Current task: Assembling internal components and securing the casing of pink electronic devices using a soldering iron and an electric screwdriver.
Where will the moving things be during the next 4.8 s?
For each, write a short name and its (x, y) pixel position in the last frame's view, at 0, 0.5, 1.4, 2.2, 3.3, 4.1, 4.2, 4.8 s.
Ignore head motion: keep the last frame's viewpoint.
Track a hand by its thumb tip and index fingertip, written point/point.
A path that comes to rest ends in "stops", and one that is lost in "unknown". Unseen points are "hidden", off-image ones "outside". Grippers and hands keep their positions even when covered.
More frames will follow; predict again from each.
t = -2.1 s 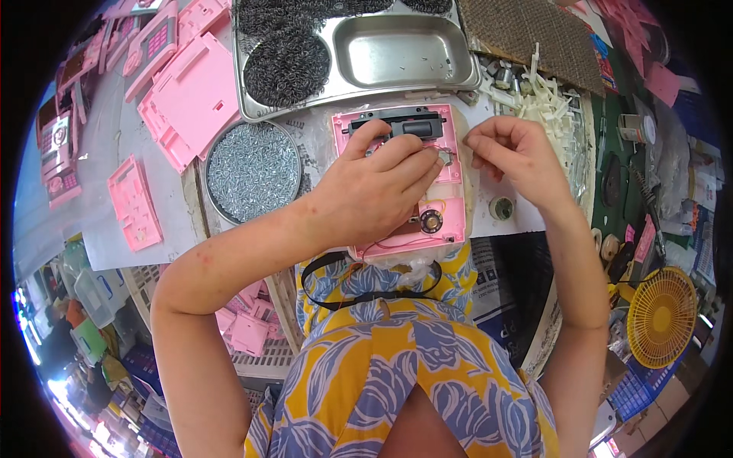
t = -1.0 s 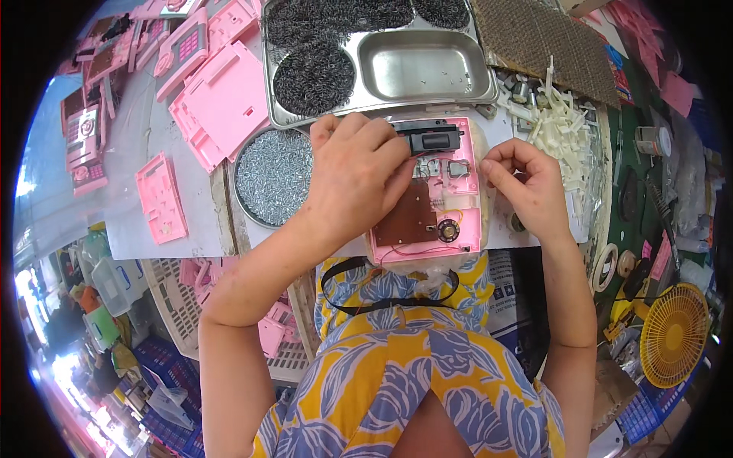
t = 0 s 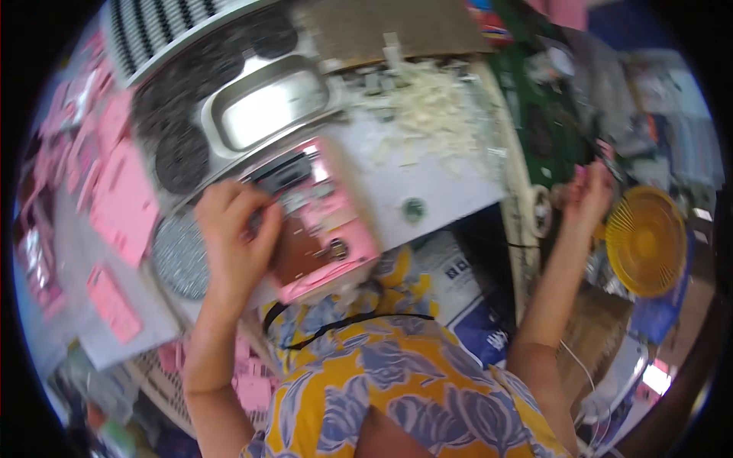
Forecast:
black-handled soldering iron: (598, 149) (590, 192) (360, 206) (360, 204) (366, 202) (619, 211) (616, 199) (589, 147)
right hand: (594, 166)/(595, 166) (615, 210)/(603, 201) (384, 211)/(391, 194) (383, 210)/(389, 190) (391, 210)/(397, 187) (623, 216)/(622, 214) (625, 207)/(623, 206) (585, 191)/(570, 168)

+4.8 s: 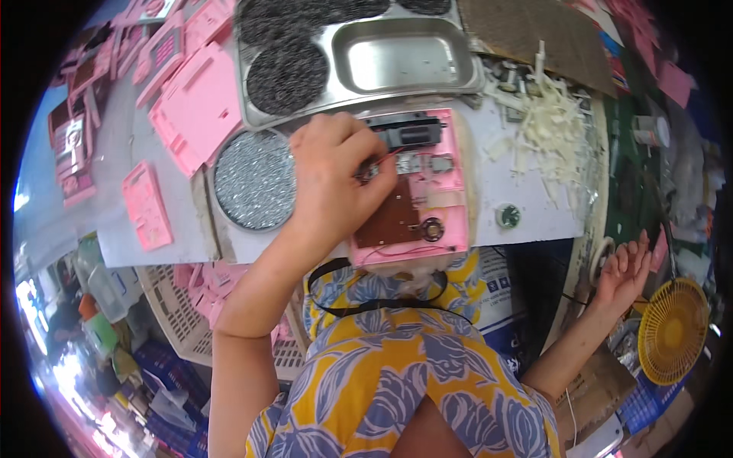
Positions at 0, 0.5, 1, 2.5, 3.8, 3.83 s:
left hand: (385, 162)/(377, 160) (388, 162)/(380, 161) (387, 165)/(382, 159) (381, 253)/(408, 202) (389, 224)/(344, 136) (387, 221)/(344, 136)
right hand: (648, 256)/(642, 229) (618, 216)/(618, 188) (603, 207)/(603, 183) outside (470, 227)/(481, 169) (467, 223)/(477, 165)

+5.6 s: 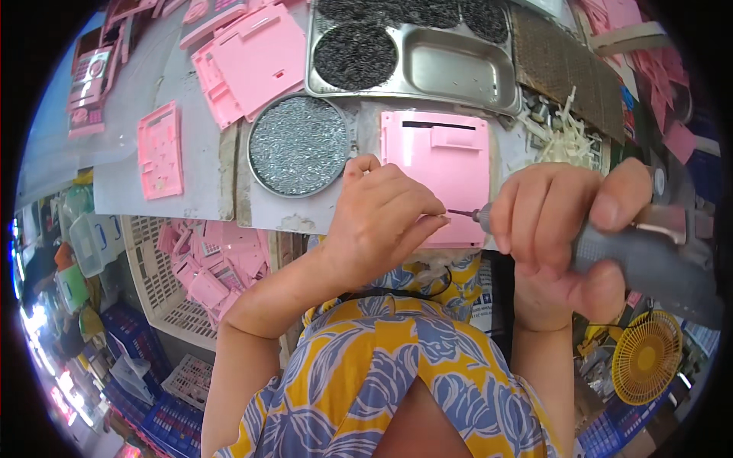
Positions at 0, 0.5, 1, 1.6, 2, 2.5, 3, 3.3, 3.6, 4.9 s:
grey electric screwdriver: (624, 258) (610, 255) (608, 289) (620, 309) (620, 275) (618, 210) (638, 255) (630, 255) (613, 244) (651, 166)
left hand: (431, 220)/(430, 213) (437, 223)/(434, 216) (465, 225)/(446, 226) (464, 254)/(470, 246) (425, 199)/(431, 180) (295, 122)/(284, 131) (449, 225)/(457, 214) (445, 225)/(453, 219) (441, 230)/(447, 221) (475, 171)/(470, 167)
right hand: (610, 287)/(606, 178) (573, 299)/(570, 212) (563, 289)/(565, 244) (592, 351)/(596, 290) (595, 282)/(598, 229) (562, 204)/(561, 167) (625, 317)/(628, 242) (593, 311)/(598, 233) (574, 282)/(572, 207) (664, 216)/(644, 143)

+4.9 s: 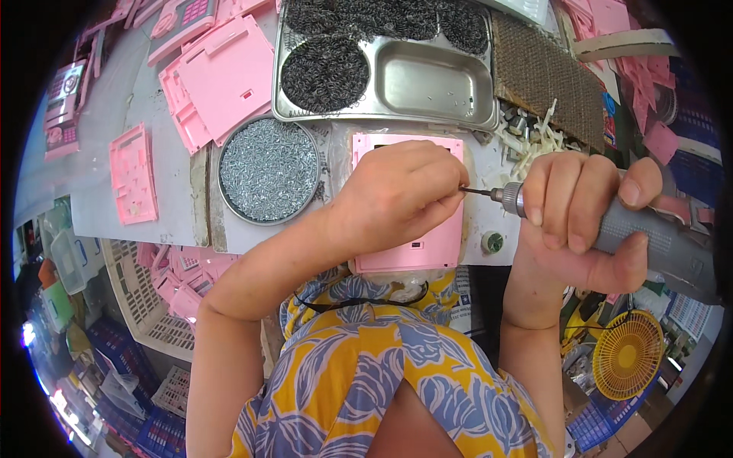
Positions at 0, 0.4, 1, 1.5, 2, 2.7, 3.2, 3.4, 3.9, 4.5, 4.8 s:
grey electric screwdriver: (636, 232) (633, 242) (637, 231) (590, 151) (577, 237) (476, 70) (524, 222) (511, 219) (451, 185) (513, 221) (519, 288)
left hand: (450, 194)/(445, 193) (448, 198)/(439, 205) (434, 190)/(429, 186) (423, 215)/(408, 212) (400, 210)/(404, 195) (286, 146)/(276, 153) (360, 205)/(357, 195) (365, 207)/(358, 198) (287, 155)/(280, 157) (319, 187)/(312, 182) (362, 221)/(362, 213)
right hand: (641, 269)/(631, 196) (633, 279)/(628, 210) (619, 233)/(614, 169) (512, 129)/(515, 109) (535, 285)/(519, 185) (366, 97)/(363, 71) (471, 281)/(436, 153) (430, 260)/(410, 151) (350, 204)/(361, 155) (401, 243)/(373, 154) (453, 335)/(428, 225)

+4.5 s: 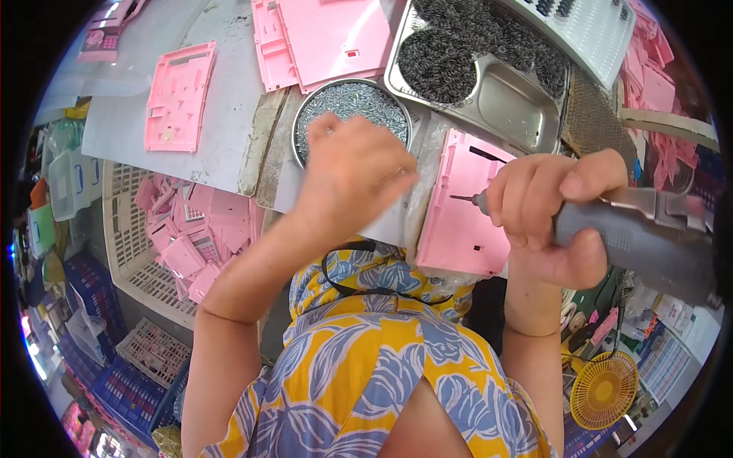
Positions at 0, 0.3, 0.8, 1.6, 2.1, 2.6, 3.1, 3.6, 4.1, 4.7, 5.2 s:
pink device housing with circuit board: hidden hidden hidden (491, 232) (361, 41) outside stops
pink plastic back cover: (471, 206) (471, 206) (471, 206) (490, 222) (362, 39) outside stops
grey electric screwdriver: (619, 238) (613, 275) (583, 306) (658, 338) (644, 197) (584, 141) stops
pink device housing with keypad and loose wires: outside outside outside outside outside (476, 41) (479, 212) stops
left hand: (402, 168)/(401, 161) (436, 212)/(445, 204) (407, 220)/(433, 211) (521, 238)/(516, 216) outside/(234, 15) (432, 161)/(445, 140) (431, 270)/(441, 264) (473, 246)/(475, 240) (486, 233)/(496, 226) (414, 250)/(414, 246) (378, 294)/(379, 287)
right hand: (570, 235)/(548, 164) (594, 302)/(587, 227) (505, 333)/(511, 278) (660, 409)/(672, 374) (622, 249)/(646, 157) (555, 142)/(490, 94) (513, 215)/(518, 221) (510, 216)/(515, 204) (514, 290)/(511, 280) (451, 286)/(458, 257) (412, 260)/(426, 254)

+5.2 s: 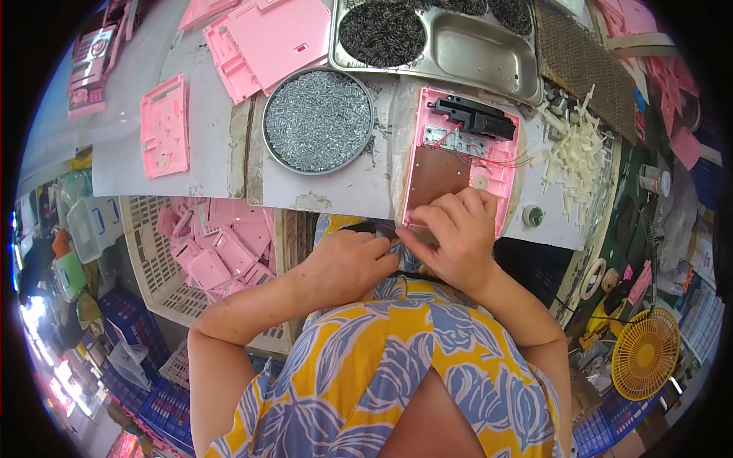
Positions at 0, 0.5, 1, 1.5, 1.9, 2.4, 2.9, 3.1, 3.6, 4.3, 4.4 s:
small white plastic latch: hidden hidden hidden hidden hidden hidden hidden (538, 164) (565, 164) (577, 186) (575, 185)
left hand: (384, 274)/(383, 266) (406, 240)/(410, 224) (408, 243)/(413, 231) (405, 237)/(409, 225) (403, 234)/(409, 223) (404, 236)/(408, 224) (402, 234)/(413, 223) (410, 139)/(421, 108) (461, 53)/(473, 37) (508, 73)/(506, 67) (508, 76)/(504, 69)
right hand: (409, 233)/(420, 223) (451, 237)/(453, 215) outside (573, 148)/(581, 134) (477, 224)/(489, 214) (478, 227)/(486, 214) (548, 176)/(548, 154) (544, 173)/(549, 158) (565, 172)/(576, 162) (573, 194)/(584, 185) (572, 194)/(583, 184)

